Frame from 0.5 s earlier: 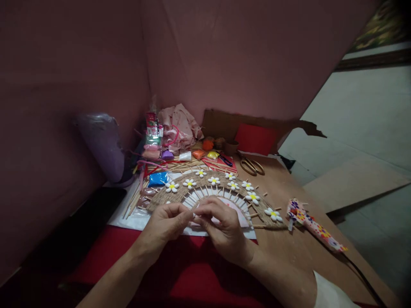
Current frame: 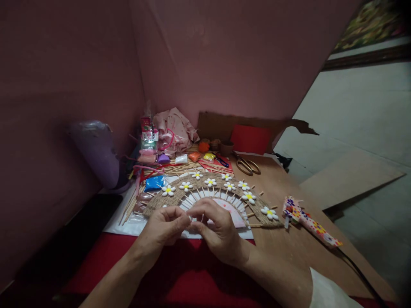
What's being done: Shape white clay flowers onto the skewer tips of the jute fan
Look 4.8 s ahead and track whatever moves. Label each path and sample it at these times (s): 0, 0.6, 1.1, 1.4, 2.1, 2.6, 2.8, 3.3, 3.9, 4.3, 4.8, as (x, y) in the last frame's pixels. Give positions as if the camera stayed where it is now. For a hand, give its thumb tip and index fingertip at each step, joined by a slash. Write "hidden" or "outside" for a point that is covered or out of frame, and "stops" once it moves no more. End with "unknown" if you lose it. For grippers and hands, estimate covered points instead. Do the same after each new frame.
small white clay petal: (191, 220) (188, 219) (190, 217) (191, 216) (191, 215) (191, 216) (191, 215) (191, 215) (172, 215) hidden hidden
left hand: (191, 214)/(184, 226) (189, 210)/(188, 225) (191, 212)/(187, 226) (190, 212)/(186, 225) (191, 213)/(189, 224) (192, 212)/(190, 222) (189, 212)/(189, 223) (191, 212)/(186, 223) (146, 192)/(147, 196) stops
right hand: (191, 223)/(188, 219) (194, 219)/(190, 219) (191, 223)/(189, 217) (192, 221)/(190, 217) (191, 220)/(189, 213) (194, 220)/(189, 214) (194, 219)/(190, 215) (193, 220)/(190, 218) (178, 215)/(176, 218) (178, 210)/(170, 213) (174, 210)/(169, 213)

